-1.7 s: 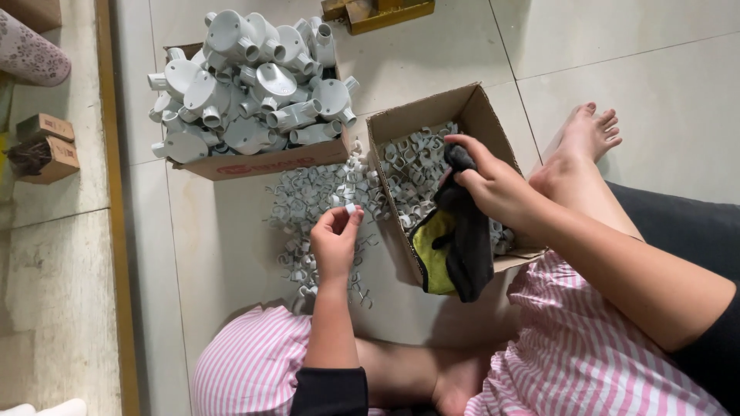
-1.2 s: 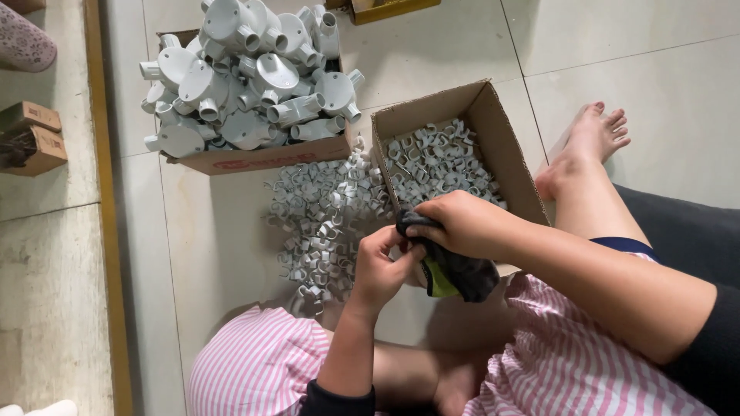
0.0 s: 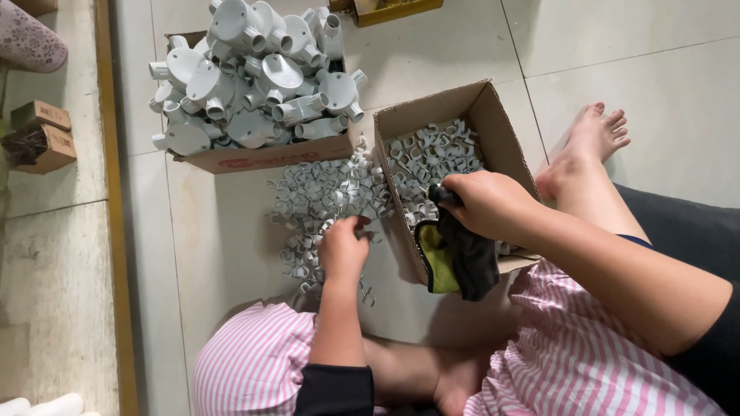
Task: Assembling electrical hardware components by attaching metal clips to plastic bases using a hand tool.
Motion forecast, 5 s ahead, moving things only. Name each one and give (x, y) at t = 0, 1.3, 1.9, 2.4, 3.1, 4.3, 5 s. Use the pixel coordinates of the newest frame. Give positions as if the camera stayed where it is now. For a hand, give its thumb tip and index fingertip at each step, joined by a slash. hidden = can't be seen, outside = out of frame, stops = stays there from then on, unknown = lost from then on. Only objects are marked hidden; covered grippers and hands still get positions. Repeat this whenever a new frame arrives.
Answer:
black and yellow-green cloth: (459, 252) (468, 309) (461, 268) (494, 298) (461, 268) (440, 272) (444, 272)
left hand: (366, 236)/(365, 227) (414, 228)/(417, 214) (444, 238)/(445, 259) (440, 241)/(433, 239) (357, 245)/(353, 244) (410, 222)/(422, 230) (421, 229)/(422, 237)
right hand: (447, 205)/(459, 202) (443, 284)/(435, 226) (443, 247)/(471, 249) (483, 279)/(503, 274) (474, 248)/(452, 238) (443, 241)/(412, 217) (427, 247)/(418, 232)

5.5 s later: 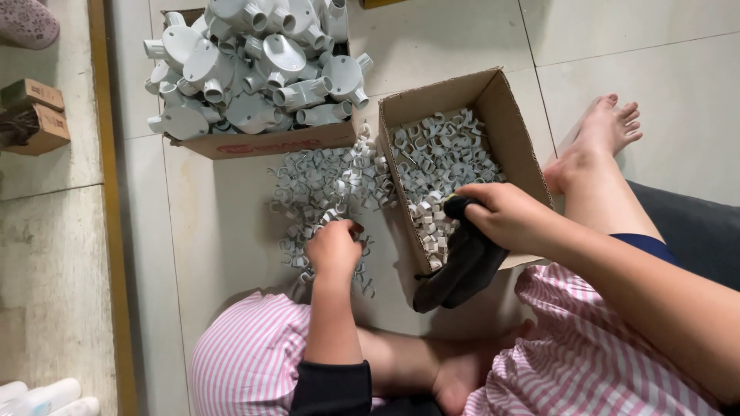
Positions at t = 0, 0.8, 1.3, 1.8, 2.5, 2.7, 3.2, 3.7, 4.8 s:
small white plastic cable clip: hidden (427, 209) (450, 242) (427, 214) (453, 232) (432, 200) hidden hidden hidden
left hand: (355, 246)/(357, 236) (442, 235)/(436, 228) (455, 261)/(442, 260) (429, 221)/(440, 217) (441, 230)/(443, 241) (446, 232)/(429, 211) (361, 216)/(355, 207) (365, 222)/(367, 208) (454, 246)/(444, 252)
right hand: (469, 211)/(454, 208) (439, 233)/(429, 196) (434, 227)/(475, 234) (452, 237)/(432, 190) (479, 203)/(474, 195) (481, 255)/(484, 248) (469, 227)/(471, 218) (461, 236)/(452, 222) (432, 250)/(435, 218)

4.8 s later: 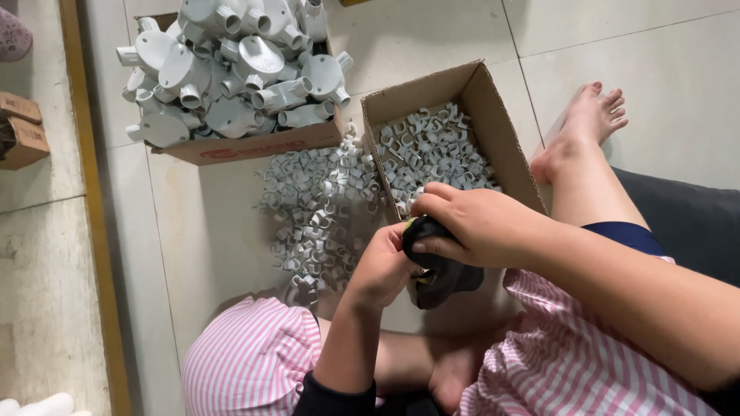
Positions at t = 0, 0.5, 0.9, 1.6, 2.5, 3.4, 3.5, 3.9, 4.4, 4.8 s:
black and yellow-green cloth: (439, 268) (442, 256) (456, 260) (460, 263) (442, 270) (449, 255) (445, 261) (447, 265) (451, 259) (448, 266)
left hand: (439, 243)/(429, 250) (436, 231)/(436, 239) (434, 232)/(434, 241) (325, 227)/(299, 208) (404, 224)/(418, 219) (424, 225)/(431, 232) (413, 219)/(421, 229) (414, 224)/(420, 240) (399, 223)/(408, 241) (423, 240)/(424, 251)
right hand: (416, 248)/(419, 216) (425, 210)/(453, 220) (432, 213)/(455, 218) (454, 224)/(461, 228) (411, 239)/(390, 206) (426, 195)/(426, 194) (419, 218)/(413, 192) (431, 237)/(445, 224) (435, 219)/(446, 208) (431, 237)/(429, 211)

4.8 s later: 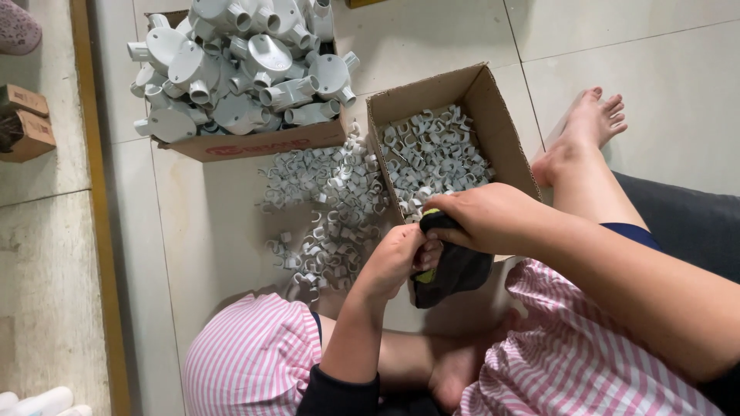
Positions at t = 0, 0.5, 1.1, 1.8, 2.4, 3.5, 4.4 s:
black and yellow-green cloth: (452, 262) (459, 266) (462, 266) (449, 268) (450, 270) (466, 246) (446, 273)
left hand: (428, 237)/(429, 247) (370, 205)/(369, 212) (333, 229)/(329, 216) (418, 218)/(421, 208) (428, 222)/(425, 224) (321, 255)/(317, 258) (421, 249)/(433, 267)
right hand: (436, 234)/(434, 208) (464, 239)/(475, 222) (472, 240)/(478, 227) (420, 236)/(420, 203) (427, 233)/(418, 219) (470, 177)/(461, 145) (430, 237)/(413, 221)

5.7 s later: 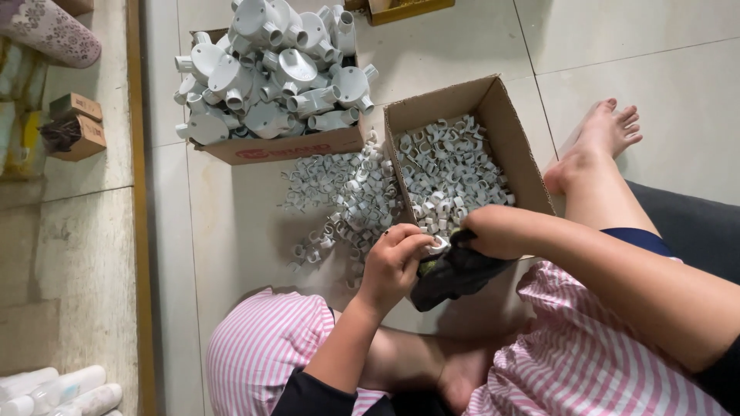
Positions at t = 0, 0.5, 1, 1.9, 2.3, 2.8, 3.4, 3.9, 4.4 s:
black and yellow-green cloth: (458, 274) (467, 294) (476, 295) (454, 291) (452, 267) (449, 284) (446, 278) (462, 260) (469, 258)
left hand: (424, 242)/(433, 244) (419, 229)/(411, 198) (360, 277)/(360, 284) (415, 254)/(414, 273) (409, 244)/(423, 237) (418, 249)/(428, 245) (406, 237)/(405, 258) (385, 244)/(385, 239) (389, 255)/(388, 248)
right hand: (469, 244)/(471, 242) (470, 292)/(486, 282) (464, 292)/(499, 285) (418, 256)/(410, 235) (421, 223)/(419, 207) (436, 262)/(428, 256) (427, 262)/(410, 239) (451, 214)/(478, 217) (463, 208)/(488, 205)

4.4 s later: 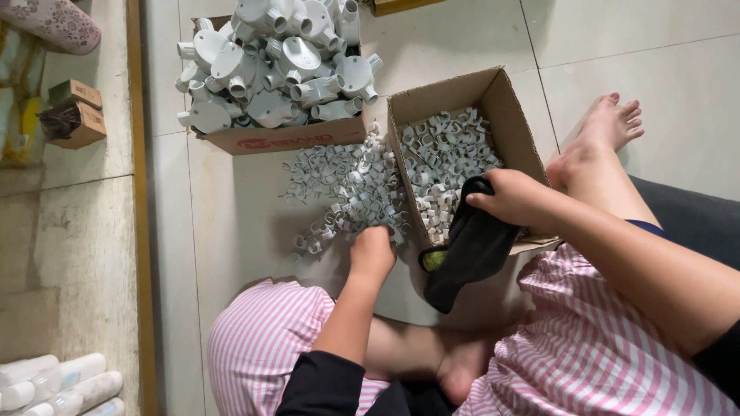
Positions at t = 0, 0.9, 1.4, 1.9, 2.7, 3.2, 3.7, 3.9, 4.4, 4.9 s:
black and yellow-green cloth: (469, 248) (452, 267) (447, 266) (451, 245) (454, 247) (455, 244) (436, 264) (436, 261) (436, 246) (436, 271)
small white plastic cable clip: hidden (429, 239) (415, 226) (404, 214) hidden hidden hidden hidden hidden hidden
small white plastic cable clip: hidden hidden hidden hidden hidden (396, 228) (398, 223) (399, 221) (403, 213) (392, 208)
left hand: (389, 246)/(388, 239) (426, 243)/(400, 250) (411, 228)/(382, 236) (403, 223)/(397, 200) (361, 265)/(348, 260) (400, 231)/(391, 234) (409, 233)/(403, 249) (395, 226)/(405, 252) (404, 223)/(405, 247) (394, 219)/(401, 235)
right hand: (464, 199)/(489, 197) (444, 223)/(434, 222) (425, 234)/(413, 227) (447, 197)/(440, 206) (471, 175)/(468, 186) (456, 191)/(448, 189) (408, 242)/(400, 230) (406, 234)/(403, 222) (420, 199)/(414, 199) (472, 260)/(471, 270)

